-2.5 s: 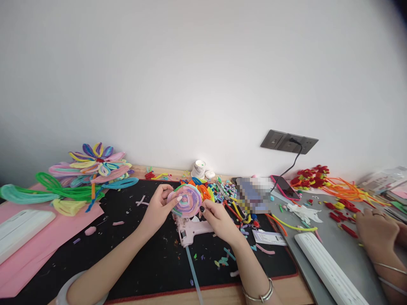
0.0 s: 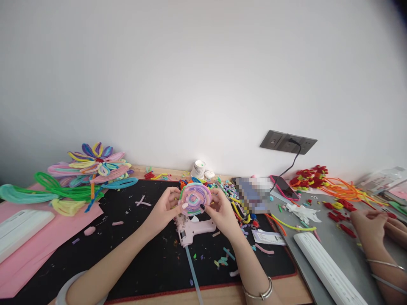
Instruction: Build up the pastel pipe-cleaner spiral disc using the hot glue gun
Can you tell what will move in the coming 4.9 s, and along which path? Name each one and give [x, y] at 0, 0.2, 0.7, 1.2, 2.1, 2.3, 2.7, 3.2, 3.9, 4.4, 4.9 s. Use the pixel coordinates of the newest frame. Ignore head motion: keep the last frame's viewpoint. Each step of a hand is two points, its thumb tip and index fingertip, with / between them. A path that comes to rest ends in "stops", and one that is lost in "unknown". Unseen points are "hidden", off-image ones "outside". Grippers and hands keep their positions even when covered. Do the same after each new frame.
pastel pipe-cleaner spiral disc: [194, 198] [190, 207] [188, 213] [188, 215] [189, 216] [189, 217] [185, 207] [182, 203] [171, 190] [171, 190] [175, 193]
left hand: [186, 202]/[181, 194] [184, 201]/[178, 191] [184, 209]/[188, 201] [184, 209]/[188, 201] [186, 210]/[189, 202] [188, 214]/[191, 203] [182, 201]/[181, 191] [179, 197]/[175, 187] [167, 186]/[158, 179] [167, 186]/[158, 179] [172, 189]/[163, 181]
right hand: [203, 206]/[206, 197] [200, 210]/[202, 200] [201, 211]/[200, 203] [201, 212]/[199, 205] [202, 212]/[198, 204] [202, 212]/[199, 204] [233, 186]/[232, 194] [208, 199]/[205, 191] [224, 183]/[221, 186] [211, 180]/[207, 180] [218, 180]/[210, 179]

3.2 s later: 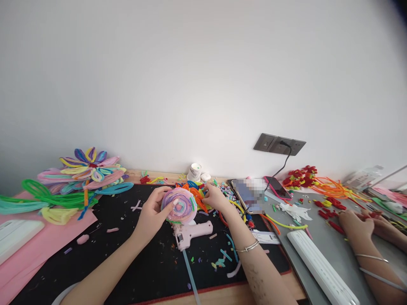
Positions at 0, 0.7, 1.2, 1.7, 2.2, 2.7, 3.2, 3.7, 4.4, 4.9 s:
pastel pipe-cleaner spiral disc: [179, 206] [167, 194] [167, 193] [171, 197] [179, 205] [182, 209] [187, 221] [188, 222] stops
left hand: [176, 200]/[171, 190] [164, 190]/[154, 183] [163, 190]/[154, 183] [168, 193]/[159, 185] [175, 199]/[168, 191] [178, 203]/[173, 194] [180, 212]/[181, 208] [181, 214]/[188, 212] [181, 215]/[188, 213] [181, 217]/[192, 213]
right hand: [204, 202]/[202, 194] [219, 185]/[217, 188] [207, 182]/[203, 183] [214, 182]/[206, 182] [208, 199]/[205, 192] [207, 198]/[210, 198] [206, 202]/[202, 201] [207, 206]/[198, 206] [204, 210]/[197, 212] [204, 210]/[196, 211]

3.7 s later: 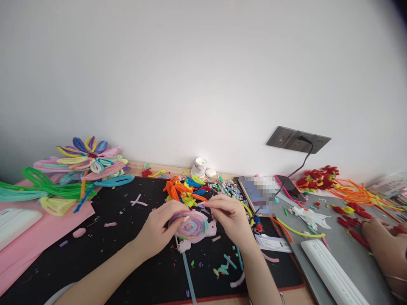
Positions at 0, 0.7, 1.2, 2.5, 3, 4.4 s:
left hand: [182, 215]/[189, 213] [182, 216]/[189, 215] [182, 218]/[194, 215] [179, 210]/[188, 208] [179, 213]/[184, 203] [180, 208]/[184, 209]
right hand: [211, 207]/[201, 207] [208, 212]/[200, 215] [207, 212]/[199, 213] [206, 216]/[196, 207] [204, 211]/[197, 202] [200, 214]/[191, 206]

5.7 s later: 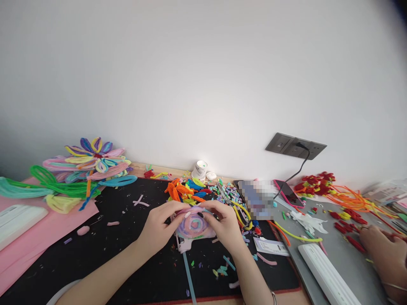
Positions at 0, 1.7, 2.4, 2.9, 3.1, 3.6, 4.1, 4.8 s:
pastel pipe-cleaner spiral disc: [194, 222] [177, 195] [185, 209] [186, 209] [186, 209] [185, 208] [184, 206] [183, 204]
pale pink hot glue gun: [187, 243] hidden [218, 205] [218, 205] [219, 205] [220, 204] [224, 202] [213, 224]
left hand: [184, 212]/[190, 210] [166, 190]/[167, 187] [176, 201]/[181, 202] [176, 201]/[181, 204] [176, 201]/[181, 203] [174, 200]/[181, 202] [173, 199]/[178, 198] [172, 197]/[174, 196]

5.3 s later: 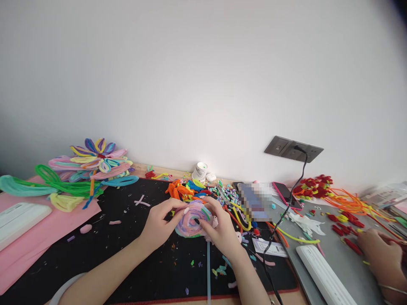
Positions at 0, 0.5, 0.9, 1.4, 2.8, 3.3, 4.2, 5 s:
left hand: [184, 209]/[188, 209] [184, 208]/[188, 208] [185, 210]/[187, 203] [186, 210]/[191, 205] [185, 201]/[188, 204] [183, 200]/[186, 202] [187, 210]/[191, 200] [186, 211]/[191, 205]

